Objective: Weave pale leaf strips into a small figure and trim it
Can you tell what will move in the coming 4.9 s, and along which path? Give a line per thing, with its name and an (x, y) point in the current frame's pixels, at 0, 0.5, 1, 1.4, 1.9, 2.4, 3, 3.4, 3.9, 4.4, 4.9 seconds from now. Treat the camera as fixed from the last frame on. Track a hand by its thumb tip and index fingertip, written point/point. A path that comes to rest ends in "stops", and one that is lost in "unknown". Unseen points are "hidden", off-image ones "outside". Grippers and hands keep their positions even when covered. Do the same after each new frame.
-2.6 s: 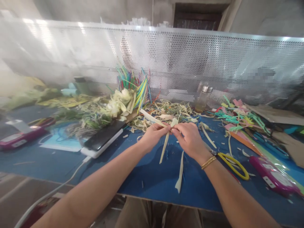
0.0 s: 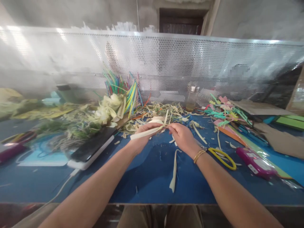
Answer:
left hand: (161, 129)/(162, 126) (164, 132)/(163, 130) (162, 130)/(161, 132) (162, 129)/(161, 131) (159, 126)/(158, 129) (163, 129)/(163, 130) (164, 133)/(162, 129) (162, 129)/(159, 128) (161, 129)/(158, 129) (162, 130)/(159, 130) (166, 134)/(163, 131)
right hand: (170, 127)/(167, 130) (168, 128)/(167, 133) (166, 133)/(168, 140) (165, 132)/(167, 138) (164, 131)/(162, 132) (165, 132)/(164, 133) (165, 132)/(165, 133) (167, 131)/(165, 133) (165, 131)/(163, 133) (163, 131)/(163, 134) (165, 131)/(164, 131)

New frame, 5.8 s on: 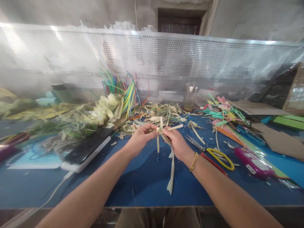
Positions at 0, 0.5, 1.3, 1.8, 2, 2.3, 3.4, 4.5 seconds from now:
right hand: (161, 130)/(163, 134) (160, 129)/(161, 133) (160, 135)/(159, 138) (162, 134)/(163, 136) (163, 132)/(166, 135) (163, 131)/(166, 134) (162, 134)/(158, 130) (157, 135)/(161, 141)

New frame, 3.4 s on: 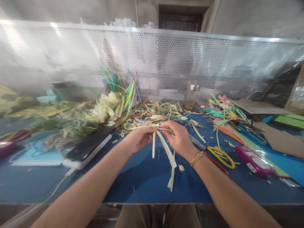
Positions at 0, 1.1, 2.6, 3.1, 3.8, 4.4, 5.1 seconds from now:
left hand: (158, 129)/(154, 129) (159, 127)/(155, 127) (161, 130)/(160, 128) (161, 130)/(160, 125) (162, 130)/(159, 131) (162, 131)/(159, 130) (163, 132)/(163, 131)
right hand: (163, 132)/(159, 128) (158, 133)/(162, 139) (160, 130)/(161, 139) (161, 127)/(163, 135) stops

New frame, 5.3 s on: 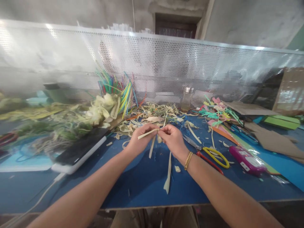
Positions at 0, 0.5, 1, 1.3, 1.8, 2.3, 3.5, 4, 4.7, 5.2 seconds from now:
pale woven leaf strips: (157, 130) (157, 133) (161, 140) (162, 140) (157, 127) (153, 129) (156, 127) (154, 126) (152, 128) (152, 127)
left hand: (158, 132)/(160, 131) (160, 133)/(155, 130) (162, 140)/(160, 138) (162, 140)/(161, 140) (158, 130)/(157, 129) (157, 131)/(154, 133) (159, 131)/(160, 129) (158, 129)/(158, 124) (157, 130)/(154, 131) (156, 129)/(155, 130)
right hand: (158, 132)/(161, 133) (159, 130)/(161, 133) (166, 125)/(170, 128) (173, 119)/(176, 124) (162, 126)/(162, 132) (160, 131)/(163, 137) (167, 122)/(169, 125) (156, 136)/(158, 135) (162, 135)/(163, 139) (162, 135)/(164, 140)

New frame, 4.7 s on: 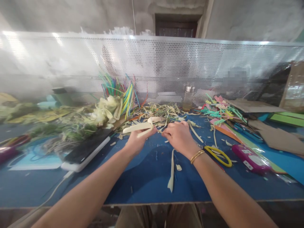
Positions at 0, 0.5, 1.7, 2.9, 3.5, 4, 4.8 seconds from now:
pale woven leaf strips: (153, 127) (152, 127) (159, 128) (160, 130) (158, 133) (160, 130) (161, 130)
left hand: (157, 130)/(155, 130) (156, 128)/(156, 129) (160, 130)/(160, 132) (160, 132)/(160, 134) (161, 134)/(160, 135) (160, 132)/(158, 130) (161, 133)/(161, 128)
right hand: (162, 134)/(164, 139) (162, 135)/(165, 140) (158, 128)/(162, 131) (162, 125)/(164, 129) (160, 128)/(165, 132) (165, 123)/(167, 129) (164, 124)/(167, 126)

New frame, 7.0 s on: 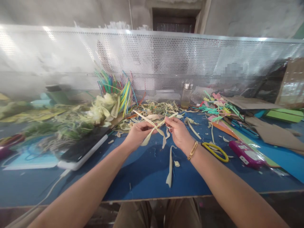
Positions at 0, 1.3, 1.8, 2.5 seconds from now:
pale woven leaf strips: (156, 127) (155, 119) (151, 121) (152, 122)
left hand: (159, 132)/(158, 128) (156, 129)/(153, 123) (150, 120)/(150, 122) (152, 122)/(149, 122)
right hand: (165, 118)/(168, 123) (159, 122)/(158, 126) (157, 127)/(156, 129) (158, 126)/(156, 129)

